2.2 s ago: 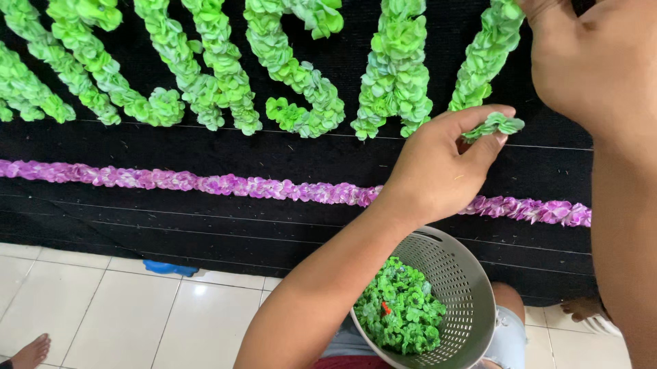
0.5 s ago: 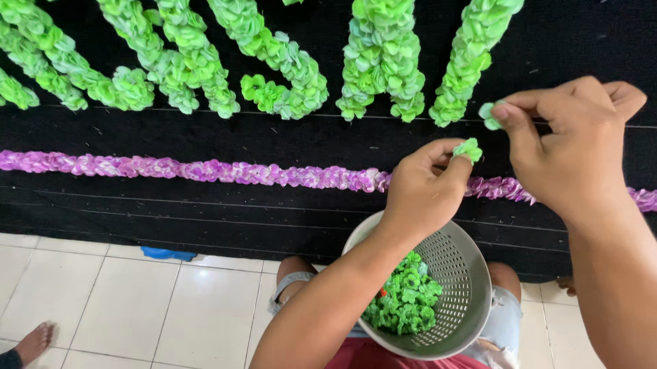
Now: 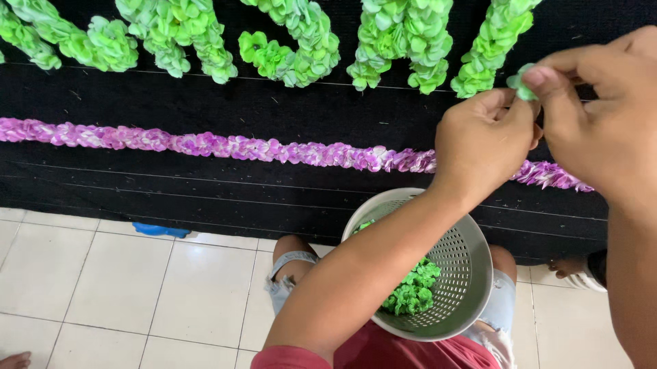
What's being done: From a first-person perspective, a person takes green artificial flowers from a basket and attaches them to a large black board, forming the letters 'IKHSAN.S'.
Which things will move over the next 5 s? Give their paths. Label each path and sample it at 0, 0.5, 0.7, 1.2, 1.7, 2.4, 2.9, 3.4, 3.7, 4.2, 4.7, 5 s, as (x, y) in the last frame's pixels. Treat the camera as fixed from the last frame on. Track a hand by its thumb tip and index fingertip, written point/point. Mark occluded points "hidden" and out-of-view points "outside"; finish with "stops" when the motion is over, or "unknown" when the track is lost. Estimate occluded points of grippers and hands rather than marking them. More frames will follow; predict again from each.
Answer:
bunch of green artificial flowers: hidden hidden hidden (405, 261) (414, 255) (425, 204) (476, 171) (485, 159) (458, 169) (475, 143) (477, 110) (479, 120)
left hand: (531, 101)/(538, 131) (410, 218)/(416, 216) (392, 251)/(397, 240) (410, 262)/(401, 239) (419, 248)/(413, 250) (433, 192)/(438, 196) (487, 145)/(499, 133) (479, 127)/(485, 121) (481, 145)/(479, 149) (505, 156)/(508, 140) (486, 122)/(494, 146) (499, 143)/(543, 43)
right hand: (538, 75)/(533, 80) (470, 173)/(466, 175) (397, 250)/(395, 246) (414, 285)/(395, 274) (446, 255)/(443, 244) (497, 208)/(487, 202) (528, 80)/(547, 89) (518, 35)/(569, 37) (479, 184)/(481, 188) (532, 135)/(526, 128) (533, 12)/(551, 24) (584, 30)/(581, 25)

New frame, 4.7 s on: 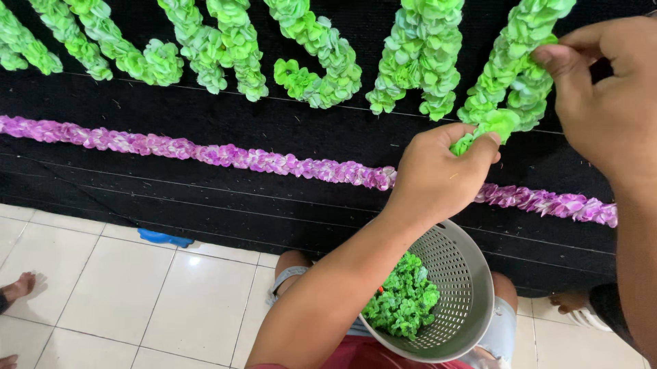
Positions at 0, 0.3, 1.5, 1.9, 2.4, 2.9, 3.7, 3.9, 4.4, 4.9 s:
bunch of green artificial flowers: (486, 131) (487, 140) (492, 171) (498, 145) hidden hidden hidden hidden hidden hidden
left hand: (494, 142)/(500, 164) (505, 162)/(544, 78) (485, 123)/(498, 125) (530, 143)/(540, 143) (546, 153)/(538, 69) (525, 135)/(556, 44) (458, 156)/(487, 175) (455, 202)/(464, 215) (385, 308)/(382, 306) (440, 267)/(440, 270)
right hand: (536, 52)/(551, 63) (580, 69)/(577, 65) (517, 173)/(528, 137) (552, 140)/(556, 109) (544, 22)/(578, 17) unknown

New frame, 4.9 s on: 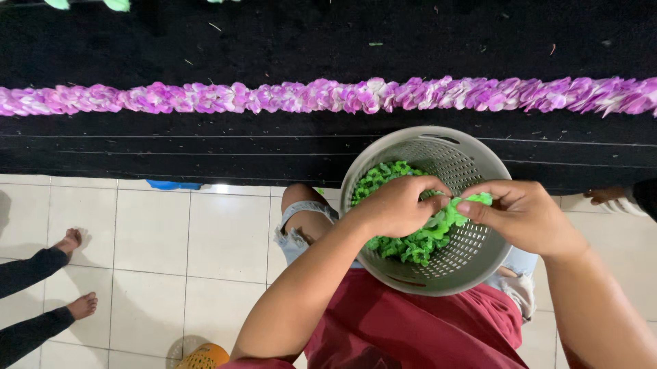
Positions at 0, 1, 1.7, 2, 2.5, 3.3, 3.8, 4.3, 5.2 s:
bunch of green artificial flowers: (449, 212) hidden (520, 71) (528, 45) (499, 67) (573, 16) (601, 73) hidden hidden
left hand: (447, 205)/(449, 205) (583, 1)/(580, 37) (531, 59)/(514, 30) (535, 58)/(522, 31) (495, 78)/(486, 47) (595, 39)/outside (587, 112)/outside (621, 52)/outside (400, 197)/(399, 172)
right hand: (463, 215)/(457, 206) outside (593, 4)/(623, 26) (542, 115)/(544, 99) (575, 93)/(569, 85) outside outside outside (397, 233)/(401, 231)

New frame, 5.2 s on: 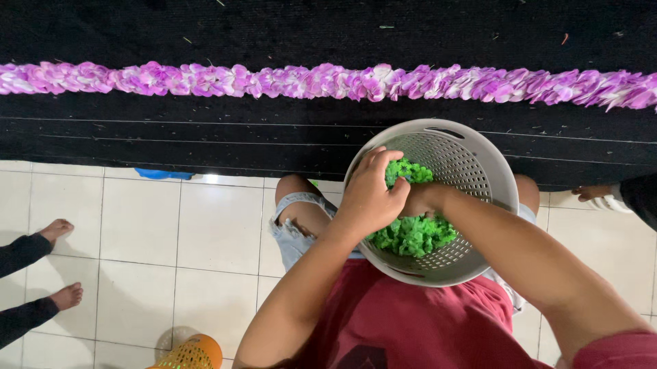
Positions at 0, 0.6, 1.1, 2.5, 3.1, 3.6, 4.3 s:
bunch of green artificial flowers: hidden (415, 184) (430, 165) outside outside outside outside
left hand: (403, 186)/(402, 160) (432, 187)/(429, 183) (445, 185)/(443, 186) outside unknown
right hand: (395, 223)/(399, 221) (450, 209)/(439, 194) (459, 177)/(453, 161) outside outside unknown

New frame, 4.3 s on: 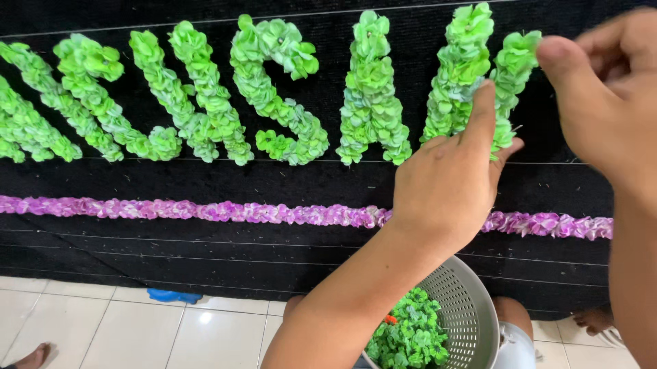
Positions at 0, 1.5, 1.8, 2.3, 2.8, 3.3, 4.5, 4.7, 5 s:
bunch of green artificial flowers: hidden hidden hidden hidden hidden (518, 353) (510, 317) (511, 308) (523, 284)
left hand: (506, 160)/(493, 89) (527, 130)/(511, 56) (523, 216)/(497, 183) outside outside outside/(503, 366) (506, 290)/(487, 282) (508, 285)/(494, 280) (517, 284)/(510, 277)
right hand: (522, 61)/(539, 80) (537, 21)/(550, 30) (541, 8)/(593, 18) (394, 285)/(408, 278) (446, 361)/(434, 344) (501, 338)/(516, 347) (500, 315)/(494, 312) (522, 301)/(501, 284) (535, 283)/(545, 291)

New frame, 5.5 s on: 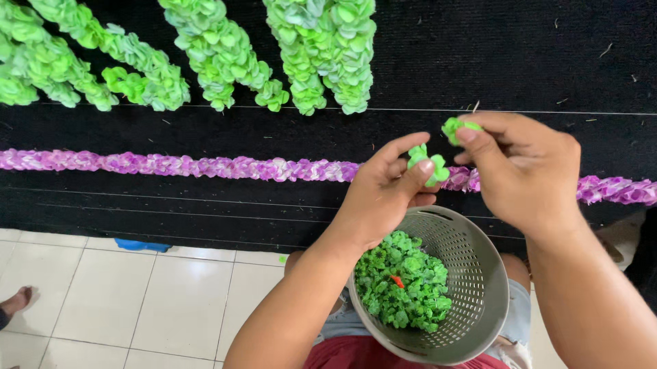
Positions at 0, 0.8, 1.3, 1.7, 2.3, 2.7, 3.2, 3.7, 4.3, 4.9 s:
bunch of green artificial flowers: (427, 166) (403, 128) (416, 131) (390, 127) (409, 127) (408, 127) (415, 97) (406, 134) (427, 133) (455, 92)
green artificial flower: (459, 130) (426, 91) stops
left hand: (428, 171)/(428, 147) (416, 144)/(410, 132) (431, 133)/(433, 155) (399, 137)/(406, 146) (408, 141)/(419, 133) (408, 140)/(407, 168) (429, 101)/(433, 105) (411, 144)/(418, 149) (426, 146)/(441, 136) (450, 110)/(458, 137)
right hand: (464, 134)/(459, 130) (448, 103)/(456, 119) (463, 96)/(463, 106) (436, 74)/(453, 98) (442, 90)/(452, 106) (442, 87)/(464, 97) (444, 100)/(456, 99) (458, 78)/(463, 95) (460, 98)/(466, 114) (472, 91)/(476, 101)

